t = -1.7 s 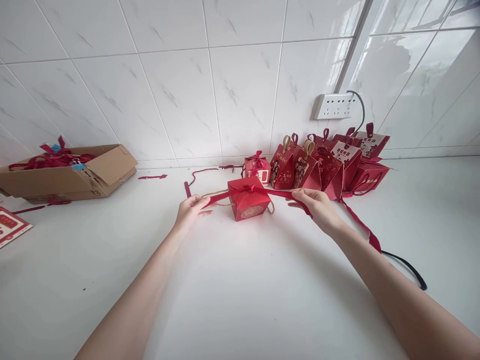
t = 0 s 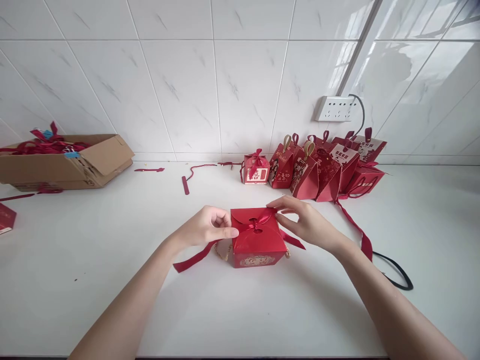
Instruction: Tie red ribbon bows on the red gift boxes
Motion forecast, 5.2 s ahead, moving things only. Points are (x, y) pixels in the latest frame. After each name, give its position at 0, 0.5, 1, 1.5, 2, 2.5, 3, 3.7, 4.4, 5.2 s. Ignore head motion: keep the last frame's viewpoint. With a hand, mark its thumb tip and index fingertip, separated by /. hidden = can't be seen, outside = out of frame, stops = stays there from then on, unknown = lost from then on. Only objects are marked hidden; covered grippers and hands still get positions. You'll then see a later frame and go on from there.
red gift box with rope handles: (257, 238) (256, 239) (255, 239) (255, 239) (254, 244) (257, 245) (257, 245) (255, 239) (255, 242) (269, 249)
red satin ribbon: (255, 224) (253, 226) (254, 227) (253, 226) (253, 225) (259, 181) (262, 208) (254, 228) (255, 230) (267, 237)
left hand: (241, 234)/(222, 235) (240, 229)/(219, 236) (237, 225)/(217, 232) (235, 231)/(215, 232) (194, 201)/(185, 220) (240, 132)/(266, 138) (231, 135)/(223, 175) (241, 240)/(221, 246) (235, 235)/(212, 233) (252, 254)/(236, 265)
right hand: (278, 216)/(269, 212) (286, 221)/(292, 224) (274, 236)/(299, 240) (277, 233)/(297, 232) (316, 199)/(311, 202) (266, 144)/(272, 169) (303, 133)/(306, 186) (274, 232)/(285, 242) (285, 236)/(304, 243) (305, 237)/(306, 250)

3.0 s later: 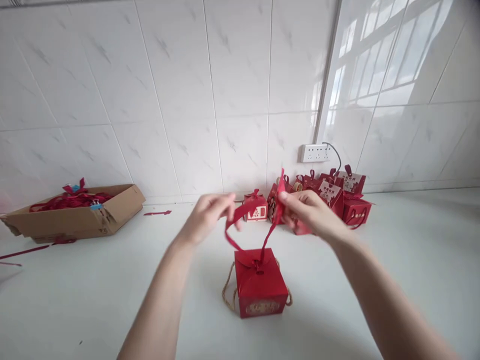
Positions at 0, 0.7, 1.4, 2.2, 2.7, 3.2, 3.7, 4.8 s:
red gift box with rope handles: (259, 284) (262, 280) (262, 283) (274, 290) (274, 289) (273, 289) (276, 290) (276, 292)
red satin ribbon: (261, 250) (260, 268) (261, 270) (271, 277) (270, 270) (274, 263) (276, 262) (274, 266)
left hand: (235, 196)/(230, 224) (248, 281)/(230, 290) (243, 277)/(221, 276) (259, 296)/(246, 309) (253, 286)/(252, 279) (265, 264)/(255, 277) (275, 265)/(266, 266) (270, 255)/(266, 262)
right hand: (282, 193)/(294, 229) (278, 271)/(290, 282) (289, 275)/(309, 282) (303, 274)/(307, 288) (275, 263)/(275, 276) (277, 261)/(281, 265) (278, 261)/(273, 267) (275, 264)/(272, 263)

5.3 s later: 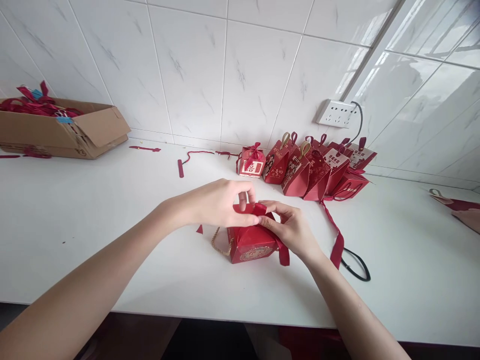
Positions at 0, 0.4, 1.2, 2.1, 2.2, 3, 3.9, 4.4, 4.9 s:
left hand: (254, 219)/(249, 210) (233, 221)/(224, 223) (240, 219)/(225, 223) (271, 205)/(267, 204) (267, 203)/(263, 202) (262, 219)/(260, 217) (259, 215)/(256, 211) (259, 213)/(253, 215) (256, 209)/(248, 213)
right hand: (257, 216)/(257, 218) (257, 214)/(260, 216) (259, 212)/(258, 218) (258, 216)/(253, 222) (257, 216)/(252, 223) (260, 212)/(259, 218) (262, 213)/(259, 217) (261, 215)/(263, 210) (260, 223)/(263, 222)

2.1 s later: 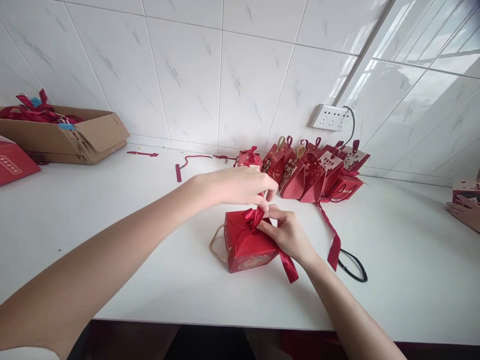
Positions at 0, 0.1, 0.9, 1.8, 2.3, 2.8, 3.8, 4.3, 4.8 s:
red satin ribbon: (256, 218) (255, 218) (251, 213) (253, 214) (252, 221) (251, 221) (252, 229) (260, 232) (253, 236)
left hand: (267, 208)/(262, 207) (263, 206)/(259, 206) (258, 222)/(257, 221) (255, 219)/(252, 214) (254, 217)/(249, 219) (251, 212)/(244, 217) (237, 229)/(228, 233) (243, 224)/(232, 236) (248, 249)/(243, 270)
right hand: (254, 220)/(249, 226) (253, 219)/(249, 227) (256, 216)/(255, 221) (258, 216)/(255, 221) (257, 218)/(259, 213) (256, 226)/(259, 225) (271, 226)/(269, 231) (273, 211)/(273, 223) (235, 232)/(245, 235)

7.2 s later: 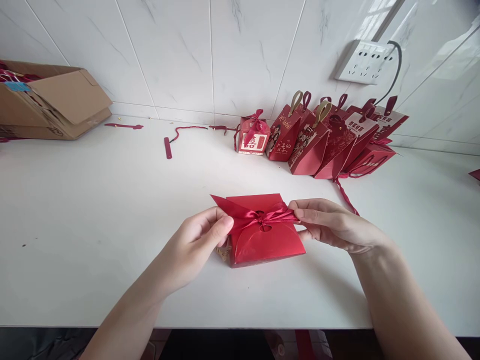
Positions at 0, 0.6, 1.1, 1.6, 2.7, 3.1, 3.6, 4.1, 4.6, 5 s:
red gift box with rope handles: (264, 231) (261, 231) (258, 231) (257, 233) (247, 231) (246, 183) (240, 181) (243, 189) (256, 180) (253, 193)
red satin ribbon: (259, 217) (259, 219) (254, 217) (254, 214) (249, 211) (247, 167) (240, 179) (244, 188) (248, 174) (251, 180)
left hand: (232, 215)/(226, 239) (237, 219)/(226, 237) (230, 221)/(227, 239) (230, 219)/(227, 235) (240, 241)/(242, 191) (230, 160)/(229, 146) (232, 183)/(223, 143) (236, 189)/(234, 146) (234, 178)/(223, 186) (239, 205)/(222, 217)
right hand: (292, 214)/(293, 222) (318, 230)/(302, 230) (288, 213)/(300, 228) (284, 214)/(292, 221) (269, 239)/(259, 184) (243, 191)/(256, 161) (268, 187)/(270, 198) (263, 199)/(271, 197) (279, 176)/(280, 187) (279, 174)/(281, 189)

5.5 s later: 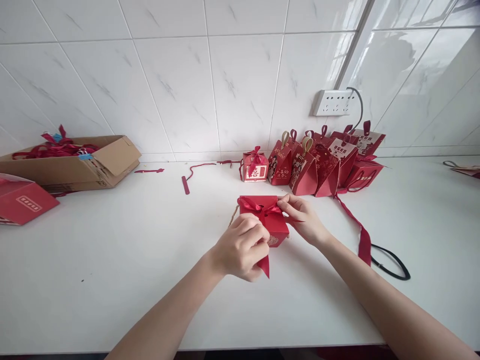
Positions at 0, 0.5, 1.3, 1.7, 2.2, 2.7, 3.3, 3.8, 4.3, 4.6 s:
red gift box with rope handles: (264, 220) (263, 220) (265, 222) (265, 225) (262, 220) (252, 211) (251, 211) (252, 211) (263, 218) (262, 216)
red satin ribbon: (262, 212) (260, 210) (266, 221) (268, 223) (264, 218) (254, 212) (252, 211) (253, 211) (261, 216) (262, 214)
left hand: (253, 252)/(254, 261) (234, 223)/(235, 228) (269, 223)/(253, 203) (272, 225)/(253, 199) (269, 219)/(249, 200) (257, 208)/(238, 199) (256, 205)/(238, 199) (256, 205)/(238, 200) (268, 220)/(248, 197) (257, 209)/(259, 208)
right hand: (278, 199)/(285, 209) (280, 198)/(285, 208) (287, 196)/(286, 210) (284, 198)/(285, 211) (300, 189)/(286, 194) (269, 214)/(285, 228) (267, 240)/(282, 246) (275, 250)/(287, 254) (283, 199)/(294, 218) (278, 203)/(289, 220)

